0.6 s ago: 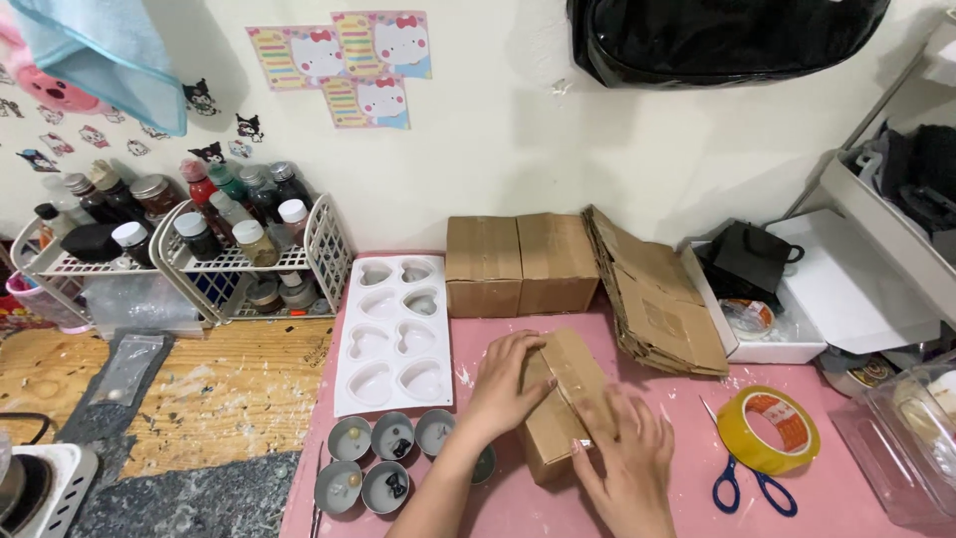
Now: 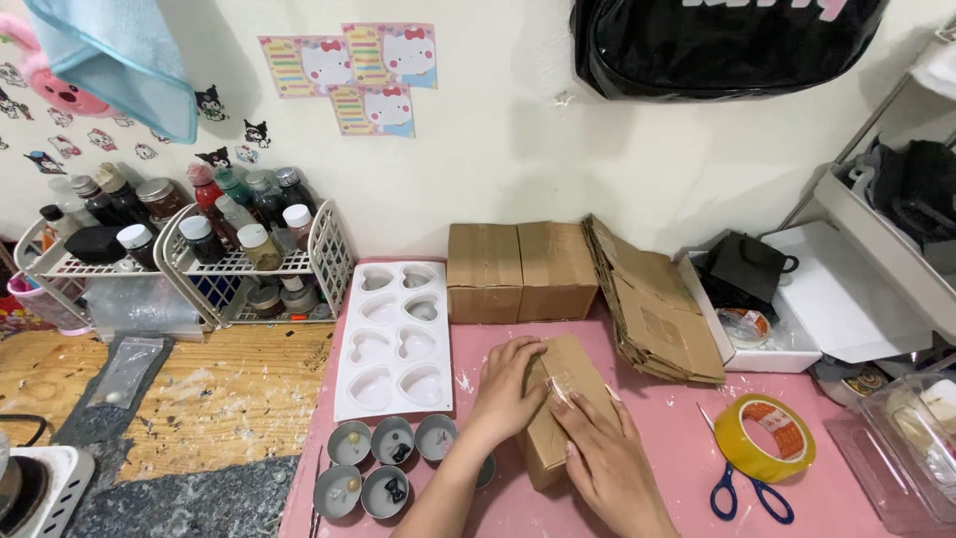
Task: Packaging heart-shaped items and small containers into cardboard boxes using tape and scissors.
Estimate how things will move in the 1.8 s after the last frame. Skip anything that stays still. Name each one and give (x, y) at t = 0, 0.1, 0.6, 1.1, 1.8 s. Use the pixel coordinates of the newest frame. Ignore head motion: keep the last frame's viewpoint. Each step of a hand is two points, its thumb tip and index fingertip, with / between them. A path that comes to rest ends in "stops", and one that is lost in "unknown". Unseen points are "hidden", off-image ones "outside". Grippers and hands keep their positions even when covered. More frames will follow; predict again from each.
small taped cardboard box: (565, 407) (561, 403) (563, 404) (559, 407) (530, 309)
left hand: (545, 386)/(541, 345) (544, 385)/(539, 342) (553, 348)/(541, 341) (551, 346)/(539, 343) (419, 316)/(428, 300)
right hand: (569, 449)/(556, 405) (567, 441)/(561, 399) (545, 467)/(563, 420) (564, 467)/(566, 413) (530, 382)/(573, 317)

